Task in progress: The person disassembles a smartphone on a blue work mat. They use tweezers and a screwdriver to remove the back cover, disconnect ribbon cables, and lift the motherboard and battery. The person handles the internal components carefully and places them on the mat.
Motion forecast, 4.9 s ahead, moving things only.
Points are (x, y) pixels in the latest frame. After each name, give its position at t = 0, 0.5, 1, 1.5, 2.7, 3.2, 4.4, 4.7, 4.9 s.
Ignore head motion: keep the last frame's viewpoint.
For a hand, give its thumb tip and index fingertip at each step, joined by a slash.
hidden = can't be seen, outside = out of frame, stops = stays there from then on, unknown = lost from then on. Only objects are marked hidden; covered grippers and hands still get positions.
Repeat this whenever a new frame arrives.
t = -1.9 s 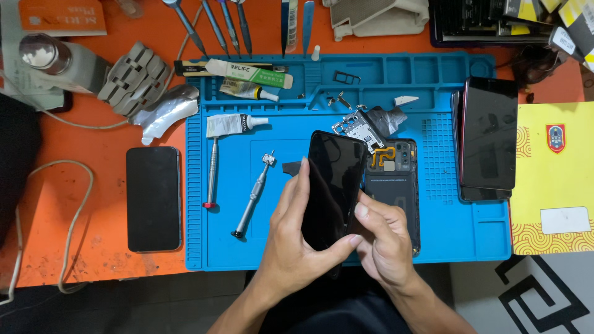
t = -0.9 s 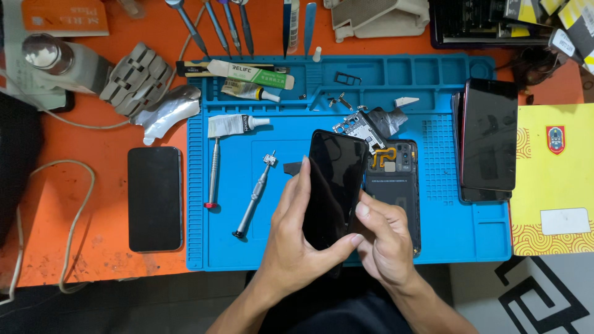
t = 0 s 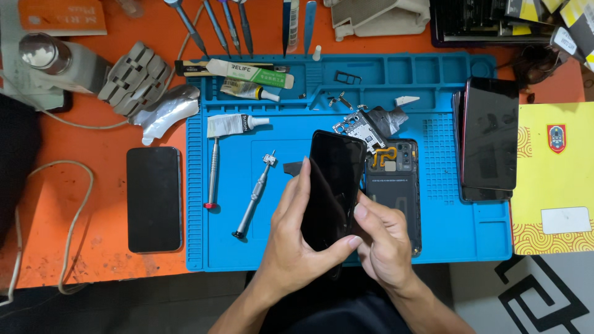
black smartphone with its back removed: (332, 193) (333, 194) (332, 194) (330, 183) (316, 219) (320, 208) (322, 183) stops
metal tweezers: (309, 27) (309, 27) (309, 27) (309, 27) (299, 67) (300, 88) (270, 160) (265, 158) (266, 157)
left hand: (357, 241)/(307, 163) (359, 244)/(306, 164) (358, 243)/(307, 164) (324, 220)/(300, 170) (307, 88)/(295, 68) (319, 107)/(311, 95) (312, 181)/(303, 159) (306, 172)/(295, 166) (308, 172)/(296, 165)
right hand: (357, 212)/(339, 188) (357, 213)/(336, 192) (358, 214)/(340, 191) (342, 229)/(342, 177) (336, 234)/(306, 216) (341, 221)/(318, 204) (342, 195)/(331, 182) stops

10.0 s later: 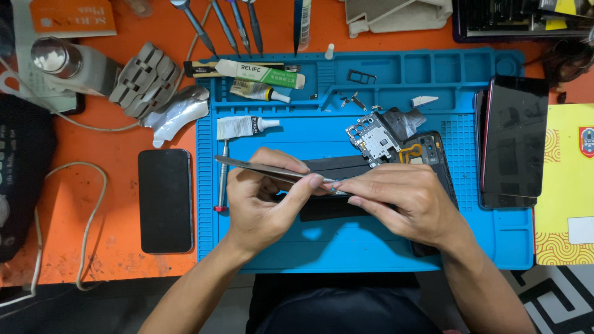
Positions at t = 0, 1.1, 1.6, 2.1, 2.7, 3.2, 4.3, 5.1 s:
right hand: (351, 203)/(337, 194) (351, 213)/(320, 197) (349, 211)/(318, 202) stops

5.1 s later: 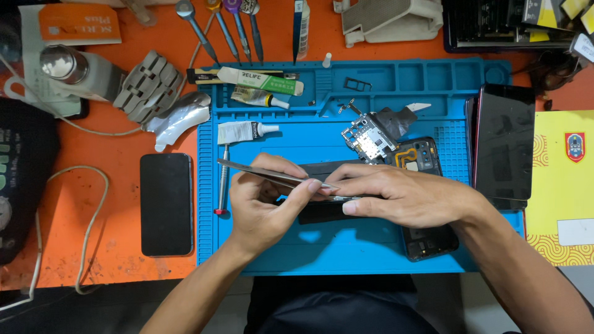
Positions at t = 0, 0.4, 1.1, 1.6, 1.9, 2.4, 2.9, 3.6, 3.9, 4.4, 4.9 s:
black smartphone with its back removed: (338, 199) (337, 199) (338, 199) (338, 200) (338, 201) (338, 202) (337, 200) (337, 200) (337, 202) (338, 203) (354, 195)
metal tweezers: (277, 174) (276, 175) (276, 179) (277, 182) (279, 181) (278, 183) (277, 182) (278, 182) (277, 182) (278, 185) (167, 212)
left hand: (315, 186)/(304, 180) (317, 186)/(306, 181) (313, 188)/(302, 180) (311, 189)/(300, 184) (313, 190)/(302, 183) (315, 191)/(302, 184) (316, 190)/(303, 183) (316, 190)/(305, 185) (316, 192)/(305, 188) (317, 195)/(306, 189) (210, 204)/(212, 195)
right hand: (343, 205)/(312, 204) (343, 206)/(313, 203) (343, 205)/(313, 205) (342, 206)/(314, 206) (341, 206)/(313, 206) (343, 207)/(314, 205) (341, 208)/(313, 204) (341, 206)/(312, 206) (342, 207)/(311, 206) (341, 211)/(310, 210) (383, 198)/(364, 177)

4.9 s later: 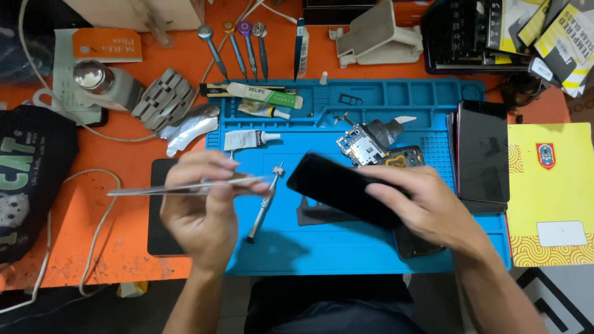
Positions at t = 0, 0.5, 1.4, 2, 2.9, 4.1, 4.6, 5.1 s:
black smartphone with its back removed: (348, 191) (351, 216) (358, 206) (365, 203) (363, 201) (363, 201) (359, 201) (355, 200)
metal tweezers: (190, 187) (293, 211) (289, 209) (289, 209) (292, 206) (267, 199) stops
silver screwdriver with black cap: (265, 203) (265, 203) (265, 203) (264, 204) (270, 161) stops
left hand: (225, 184)/(226, 178) (305, 225)/(291, 214) (329, 234)/(334, 216) (268, 203)/(260, 200) (294, 188)/(284, 187) (314, 227)/(315, 215) (308, 230)/(311, 217) (320, 229)/(320, 212)
right hand: (373, 193)/(356, 176) (367, 220)/(360, 193) (381, 221)/(376, 186) (382, 221)/(374, 187) (384, 223)/(374, 188) (385, 226)/(373, 190) (380, 230)/(371, 191) (376, 226)/(364, 192)

